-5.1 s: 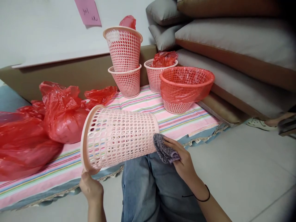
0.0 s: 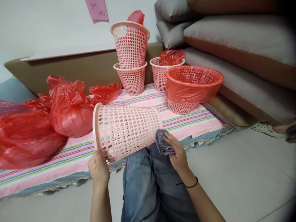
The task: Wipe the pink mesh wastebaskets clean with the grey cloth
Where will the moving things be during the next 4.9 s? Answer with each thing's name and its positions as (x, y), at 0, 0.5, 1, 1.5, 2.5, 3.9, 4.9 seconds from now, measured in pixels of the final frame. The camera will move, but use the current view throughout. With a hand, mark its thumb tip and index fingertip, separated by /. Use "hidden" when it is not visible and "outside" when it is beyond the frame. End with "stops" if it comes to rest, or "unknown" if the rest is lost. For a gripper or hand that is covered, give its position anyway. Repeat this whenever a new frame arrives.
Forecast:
grey cloth: (163, 142) (161, 144) (170, 137) (164, 136) (162, 117) (164, 138) (166, 140)
left hand: (98, 147)/(106, 148) (98, 154)/(104, 149) (89, 158)/(101, 162) (89, 151)/(102, 157) (89, 154)/(101, 157) (89, 154)/(101, 158) (95, 166)/(104, 161)
right hand: (170, 149)/(162, 137) (170, 152)/(160, 138) (178, 146)/(169, 132) (172, 141)/(163, 132) (168, 123)/(161, 111) (174, 147)/(162, 134) (174, 148)/(163, 136)

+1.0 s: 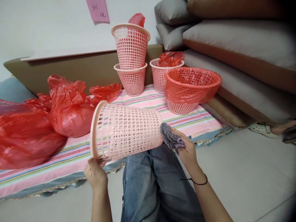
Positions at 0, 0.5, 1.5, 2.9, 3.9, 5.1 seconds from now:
grey cloth: (171, 137) (165, 136) (162, 117) (165, 138) (166, 140) (164, 126)
left hand: (90, 157)/(101, 162) (91, 149)/(103, 156) (90, 153)/(102, 156) (90, 153)/(102, 158) (96, 165)/(105, 160) (91, 155)/(103, 160)
right hand: (178, 146)/(169, 132) (172, 141)/(164, 131) (168, 123)/(161, 111) (174, 147)/(162, 134) (175, 148)/(163, 135) (171, 135)/(162, 123)

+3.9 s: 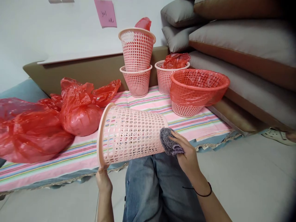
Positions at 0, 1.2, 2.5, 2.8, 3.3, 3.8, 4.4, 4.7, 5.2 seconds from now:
pink mesh wastebasket: (132, 134) (132, 134) (131, 127) (132, 128) (134, 131) (132, 129) (134, 130) (132, 130) (133, 127)
grey cloth: (170, 142) (168, 128) (167, 145) (167, 140) (167, 148) (168, 146) (167, 151) (168, 150) (168, 148)
left hand: (101, 163)/(109, 159) (96, 154)/(107, 158) (95, 146)/(106, 148) (97, 147)/(107, 153) (100, 137)/(108, 149) (99, 151)/(108, 152) (100, 135)/(106, 147) (96, 145)/(104, 146) (99, 151)/(110, 153)
right hand: (179, 151)/(167, 137) (175, 138)/(166, 125) (175, 152)/(167, 139) (174, 148)/(166, 134) (173, 154)/(166, 143) (174, 153)/(167, 140) (173, 157)/(167, 145) (174, 158)/(168, 145) (174, 156)/(168, 142)

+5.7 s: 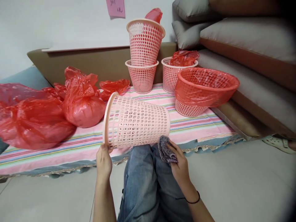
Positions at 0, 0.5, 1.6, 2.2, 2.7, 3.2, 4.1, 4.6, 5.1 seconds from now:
pink mesh wastebasket: (136, 122) (134, 127) (135, 126) (139, 127) (133, 123) (133, 117) (133, 109) stops
grey cloth: (166, 150) (184, 147) (170, 159) (191, 135) (158, 132) (172, 133) (179, 125) stops
left hand: (104, 142)/(114, 145) (97, 136)/(106, 145) (99, 133)/(108, 143) (120, 144)/(115, 143) (137, 153)/(141, 152) unknown
right hand: (173, 157)/(165, 144) (191, 156)/(183, 138) (174, 167)/(161, 154) (196, 142)/(189, 125) (165, 142)/(159, 125) (173, 136)/(172, 127) (179, 131)/(172, 122) (169, 136)/(169, 125) (172, 125)/(169, 123)

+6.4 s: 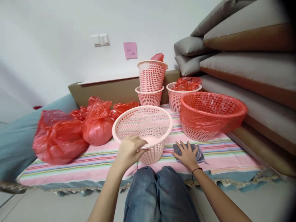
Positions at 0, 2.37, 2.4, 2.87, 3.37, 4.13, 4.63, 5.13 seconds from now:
pink mesh wastebasket: (144, 133) hidden hidden (144, 118) (142, 133) (133, 148) (118, 173) (118, 173)
empty red plastic bag: (125, 108) (125, 109) (125, 108) (104, 119) (37, 175) (108, 138) (130, 116) (147, 99)
left hand: (145, 146)/(146, 148) (125, 117)/(123, 115) (124, 117)/(123, 114) (89, 116)/(77, 108) outside unknown

